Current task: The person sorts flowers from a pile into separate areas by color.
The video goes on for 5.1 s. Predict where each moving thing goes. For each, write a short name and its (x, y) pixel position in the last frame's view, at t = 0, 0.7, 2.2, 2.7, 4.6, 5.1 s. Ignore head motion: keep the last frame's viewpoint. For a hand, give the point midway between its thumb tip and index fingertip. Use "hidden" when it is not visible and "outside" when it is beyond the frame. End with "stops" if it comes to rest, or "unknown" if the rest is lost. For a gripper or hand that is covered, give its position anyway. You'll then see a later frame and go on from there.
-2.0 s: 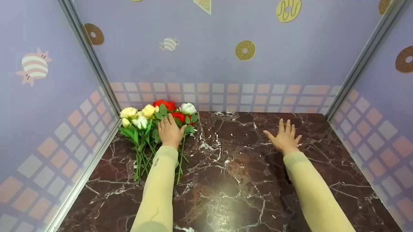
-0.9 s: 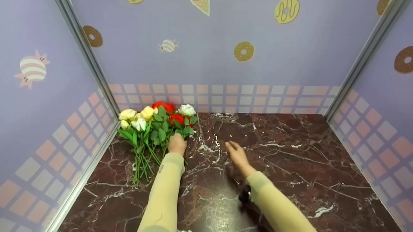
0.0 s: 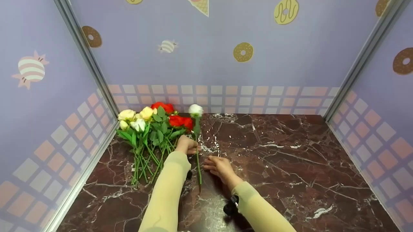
white rose: (197, 135) (212, 130) (262, 131) (291, 131) (323, 142) (324, 142)
left hand: (195, 140) (212, 137) (175, 137) (172, 141) (165, 130) (165, 129)
right hand: (206, 155) (212, 156) (263, 156) (289, 155) (334, 167) (337, 166)

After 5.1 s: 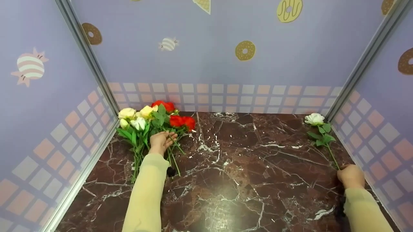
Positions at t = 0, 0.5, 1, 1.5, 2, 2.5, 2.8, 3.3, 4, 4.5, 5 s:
yellow rose: (157, 126) (163, 120) (181, 114) (200, 119) (216, 124) (225, 125) (226, 127) (228, 127) (245, 129) (265, 128) (288, 132)
left hand: (166, 128) (170, 124) (188, 121) (205, 126) (220, 132) (228, 135) (229, 137) (225, 136) (199, 131) (175, 131) (170, 140)
right hand: (339, 167) (327, 154) (298, 146) (266, 149) (238, 151) (229, 153) (229, 155) (231, 155) (248, 153) (266, 152) (288, 154)

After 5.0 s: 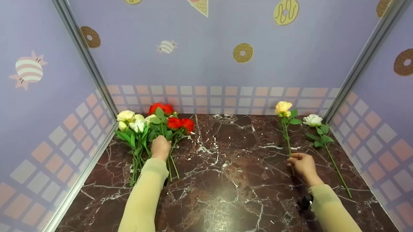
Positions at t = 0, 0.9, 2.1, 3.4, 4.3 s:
yellow rose: (286, 133) (295, 141) stops
red rose with broad leaves: (161, 128) (161, 129) (164, 128) (194, 115) (218, 123)
left hand: (168, 142) (167, 147) (170, 134) (198, 127) (221, 134)
right hand: (287, 155) (298, 161) (297, 161) (276, 148) (236, 154)

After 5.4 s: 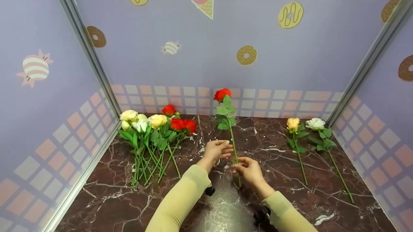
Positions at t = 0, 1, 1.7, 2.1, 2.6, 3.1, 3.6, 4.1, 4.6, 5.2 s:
red rose with broad leaves: (230, 128) (264, 136) (270, 142) stops
red rose: (179, 140) (179, 140) (179, 140) (180, 140) (183, 141) (187, 142) (193, 139) (204, 137) (219, 137) (225, 139)
left hand: (227, 139) (181, 141) (174, 147) (175, 149) (181, 148) (186, 144) (193, 140) (204, 137) (219, 139) (226, 142)
right hand: (232, 160) (263, 162) (271, 165) (271, 166) (273, 166) (272, 166) (268, 159) (250, 157) (233, 161) (225, 163)

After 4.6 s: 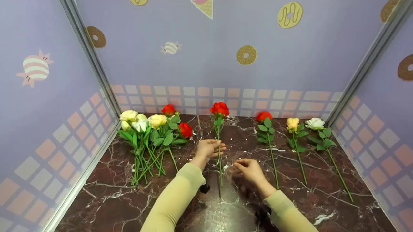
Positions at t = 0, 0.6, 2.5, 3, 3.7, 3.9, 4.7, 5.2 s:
red rose: (219, 137) (224, 139) (265, 144) (262, 145) stops
right hand: (232, 161) (225, 163) (265, 161) (263, 163) (264, 166) stops

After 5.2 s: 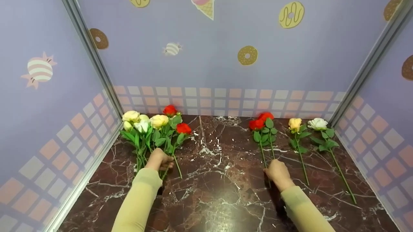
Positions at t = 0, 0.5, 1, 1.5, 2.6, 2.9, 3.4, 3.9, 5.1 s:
red rose: (175, 146) (183, 142) (193, 135) (205, 135) (225, 137) (225, 138) (238, 137) (254, 137) (270, 145)
left hand: (171, 156) (181, 149) (194, 144) (207, 143) (227, 147) (228, 147) (209, 145) (178, 144) (171, 148)
right hand: (266, 168) (265, 168) (264, 163) (246, 159) (226, 164) (227, 163) (239, 162) (255, 161) (271, 168)

